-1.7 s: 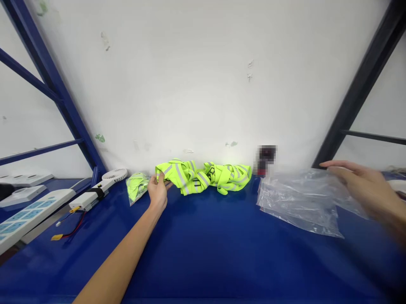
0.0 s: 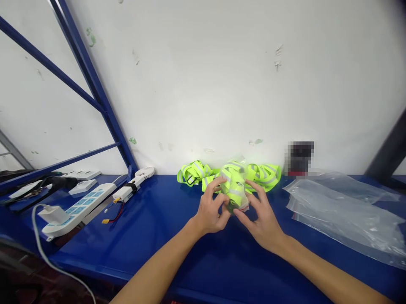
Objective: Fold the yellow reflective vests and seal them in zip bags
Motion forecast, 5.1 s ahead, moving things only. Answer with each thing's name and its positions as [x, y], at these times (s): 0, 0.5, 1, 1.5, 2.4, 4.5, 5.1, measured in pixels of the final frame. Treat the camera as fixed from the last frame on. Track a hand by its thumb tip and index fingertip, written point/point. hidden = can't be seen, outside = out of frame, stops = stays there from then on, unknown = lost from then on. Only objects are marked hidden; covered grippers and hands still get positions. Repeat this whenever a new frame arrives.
yellow vest packed in a zip bag: [233, 186] [235, 188] [237, 185] [239, 185] [231, 194] hidden hidden
yellow reflective strap vest with black buckle: [209, 182] [209, 182] [209, 182] [209, 182] hidden [222, 186] [221, 187]
clear zip bag: hidden hidden hidden hidden hidden [329, 212] [321, 200]
left hand: [226, 209]/[231, 202] [236, 214]/[231, 210] [234, 211]/[235, 210] [236, 211]/[238, 210] [210, 181]/[210, 183] [207, 183]/[210, 179] [216, 193]/[212, 181]
right hand: [237, 210]/[237, 202] [241, 209]/[237, 211] [242, 208]/[240, 211] [242, 206]/[243, 212] [250, 190]/[242, 192] [346, 221]/[357, 227] [300, 189]/[298, 180]

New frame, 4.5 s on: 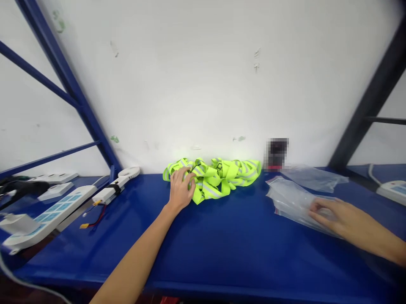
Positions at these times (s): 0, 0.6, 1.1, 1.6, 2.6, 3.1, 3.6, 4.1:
yellow reflective strap vest with black buckle: [206, 182] [206, 183] [206, 184] [201, 181] [202, 193] [221, 207] [224, 196] [225, 198]
clear zip bag: [295, 198] [287, 188] [264, 159] [208, 200] [148, 208] [146, 201] stops
left hand: [192, 180]/[195, 175] [201, 189]/[197, 177] [194, 180]/[197, 176] [212, 204]/[213, 180] [155, 183]/[161, 183] [219, 198]/[213, 196] [205, 193]/[218, 191] [209, 196]/[217, 184]
right hand: [308, 205]/[317, 209] [273, 180]/[273, 173] [282, 164]/[285, 169] [204, 223]/[198, 202] [218, 215]/[221, 218] [232, 193]/[231, 183] [246, 175]/[234, 173] [233, 200]/[232, 190]

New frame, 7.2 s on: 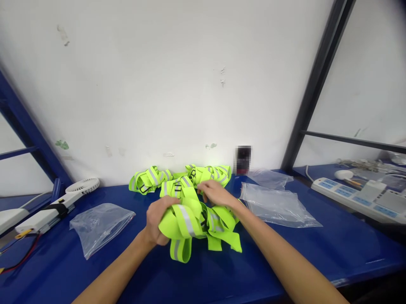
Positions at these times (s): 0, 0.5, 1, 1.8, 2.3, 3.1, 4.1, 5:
yellow reflective strap vest with black buckle: [193, 220] [199, 219] [190, 214] [180, 202] [186, 211] [190, 218] [193, 221] [191, 224]
left hand: [176, 221]/[179, 203] [187, 250]/[201, 221] [171, 189]/[180, 186] [161, 188]/[150, 184] [178, 194]/[175, 179] [185, 200]/[187, 194] [184, 202]/[185, 190] [182, 198]/[189, 195]
right hand: [198, 183]/[201, 194] [195, 192]/[192, 196] [200, 200]/[186, 198] [197, 195]/[194, 175] [190, 199]/[189, 193] [196, 191]/[193, 177] [198, 191]/[198, 175] [200, 198]/[189, 185]

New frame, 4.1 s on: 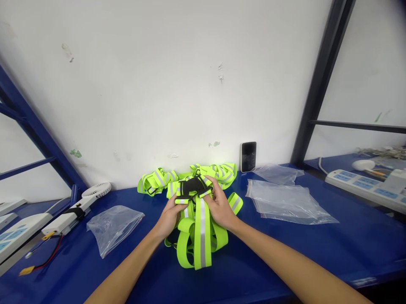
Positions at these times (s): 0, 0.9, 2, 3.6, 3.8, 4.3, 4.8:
yellow reflective strap vest with black buckle: [199, 221] [197, 224] [197, 211] [192, 227] [191, 229] [194, 220] [190, 224]
left hand: [189, 203]/[190, 190] [187, 199]/[195, 196] [184, 194]/[178, 179] [181, 248]/[198, 241] [185, 244]/[200, 243] [181, 193]/[191, 188] [186, 195]/[193, 189]
right hand: [202, 192]/[202, 175] [204, 198]/[193, 186] [200, 191]/[198, 178] [213, 175]/[215, 164] [209, 193]/[207, 178] [208, 197]/[212, 185] [207, 209]/[203, 190]

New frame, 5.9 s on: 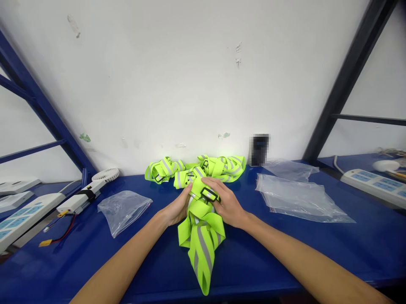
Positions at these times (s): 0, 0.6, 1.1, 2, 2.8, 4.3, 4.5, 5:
yellow reflective strap vest with black buckle: [202, 218] [205, 210] [205, 206] [206, 200] [203, 202] [207, 193] [203, 196] [194, 220]
clear zip bag: [124, 209] [124, 209] [124, 209] [124, 209] [124, 209] [124, 209] [129, 208] [153, 185]
left hand: [194, 183]/[207, 182] [211, 210]/[213, 197] [208, 197]/[210, 195] [204, 192]/[202, 182] [200, 188]/[208, 190] [159, 194]/[162, 180] [131, 205]/[137, 190] [155, 197]/[162, 184]
right hand: [216, 198]/[202, 179] [224, 193]/[209, 174] [225, 186]/[208, 175] [212, 200]/[204, 175] [217, 201]/[199, 187] [211, 203]/[206, 187] [207, 208]/[201, 194] [213, 226]/[191, 222]

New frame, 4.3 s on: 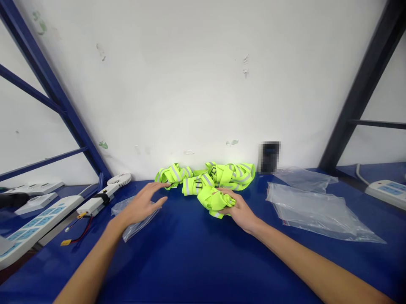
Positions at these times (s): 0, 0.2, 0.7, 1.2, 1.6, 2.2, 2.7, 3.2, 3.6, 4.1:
yellow reflective strap vest with black buckle: [214, 201] [210, 203] [201, 228] [201, 234] [203, 226] [205, 218] [205, 205] [210, 200] [212, 204] [211, 200]
clear zip bag: [135, 218] [140, 213] [162, 190] [185, 190] [185, 193] [173, 194] [180, 189] [183, 186] [176, 192] [169, 198]
left hand: [167, 200]/[170, 186] [141, 210]/[146, 194] [163, 203]/[170, 190] [186, 199]/[195, 195] [186, 204]/[197, 197] [192, 204]/[201, 195] [196, 219]/[198, 188] [198, 215]/[200, 187] [200, 211]/[201, 191] [209, 218]/[201, 189]
right hand: [218, 211]/[213, 194] [214, 216]/[208, 201] [220, 235]/[197, 230] [219, 238]/[197, 238] [217, 230]/[198, 231] [221, 224]/[199, 218] [213, 217]/[204, 199] [211, 209]/[210, 195] [213, 212]/[212, 196] [212, 206]/[217, 181]

